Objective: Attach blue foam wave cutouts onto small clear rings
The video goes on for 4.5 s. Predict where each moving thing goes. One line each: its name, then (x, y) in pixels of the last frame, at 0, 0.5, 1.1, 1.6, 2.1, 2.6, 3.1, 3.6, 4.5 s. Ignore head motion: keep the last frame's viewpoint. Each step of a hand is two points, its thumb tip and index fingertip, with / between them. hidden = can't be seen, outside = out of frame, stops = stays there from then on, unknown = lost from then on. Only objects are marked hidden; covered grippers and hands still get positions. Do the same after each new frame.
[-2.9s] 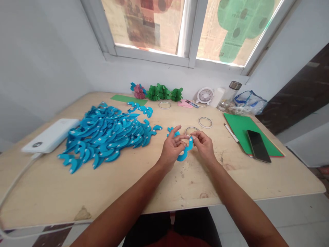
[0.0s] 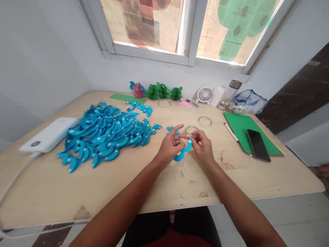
right hand: (191, 140)/(191, 137) (193, 140)/(189, 140) (192, 141)/(190, 142) (191, 142)/(189, 144) (190, 143)/(189, 145) (191, 139)/(191, 140) (192, 138)/(192, 139) (192, 139)/(192, 136) (193, 138)/(192, 140)

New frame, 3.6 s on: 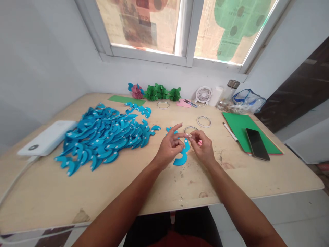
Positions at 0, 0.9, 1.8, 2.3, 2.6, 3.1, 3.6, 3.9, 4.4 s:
blue foam wave cutout: (184, 152) (183, 152) (183, 151) (183, 151) (183, 152) (183, 152) (181, 151) (176, 147) (181, 146)
left hand: (187, 146)/(182, 125) (187, 146)/(183, 126) (186, 146)/(181, 125) (186, 146)/(182, 126) (186, 147)/(182, 126) (186, 146)/(182, 126) (185, 145)/(181, 127) (182, 141)/(175, 123) (179, 140)/(175, 123)
right hand: (191, 139)/(190, 136) (192, 138)/(190, 140) (192, 139)/(191, 133) (190, 140)/(187, 139) (190, 140)/(188, 141) (189, 141)/(188, 142) (189, 141)/(188, 143) (188, 143)/(186, 146) (189, 138)/(189, 139)

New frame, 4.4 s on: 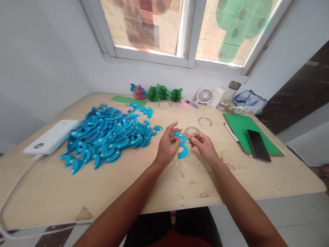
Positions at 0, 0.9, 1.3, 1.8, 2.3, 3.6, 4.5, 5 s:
blue foam wave cutout: (182, 146) (185, 141) (184, 142) (182, 140) stops
left hand: (181, 141)/(177, 123) (182, 140)/(175, 124) (182, 142)/(174, 126) (180, 141)/(171, 126) (181, 142)/(173, 127) (182, 142)/(173, 127) (183, 143)/(175, 128) (182, 143)/(175, 128)
right hand: (191, 138)/(190, 139) (187, 143)/(188, 139) (187, 143)/(188, 140) (185, 144)/(186, 144) stops

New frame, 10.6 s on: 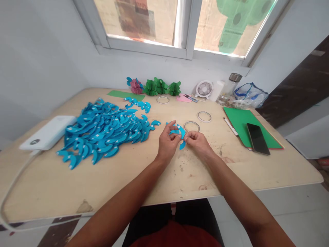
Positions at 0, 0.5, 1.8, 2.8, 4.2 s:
blue foam wave cutout: (182, 136) (182, 136) (181, 135) (180, 134) (174, 131)
left hand: (181, 137)/(176, 122) (181, 137)/(176, 121) (181, 138)/(177, 120) (180, 138)/(177, 122) (174, 132)/(164, 118)
right hand: (184, 139)/(185, 140) (184, 138)/(184, 139) (184, 137)/(184, 138) (184, 137)/(182, 137) (185, 136)/(181, 130)

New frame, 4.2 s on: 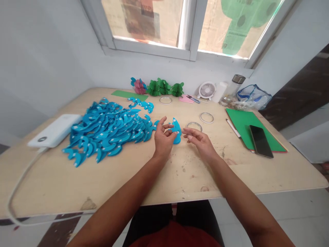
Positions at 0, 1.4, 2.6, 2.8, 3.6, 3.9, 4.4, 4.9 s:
left hand: (177, 133)/(167, 118) (183, 135)/(175, 121) stops
right hand: (188, 137)/(184, 130) (190, 135)/(190, 134) (189, 136)/(187, 133) (189, 136)/(186, 133) (189, 136)/(185, 133) stops

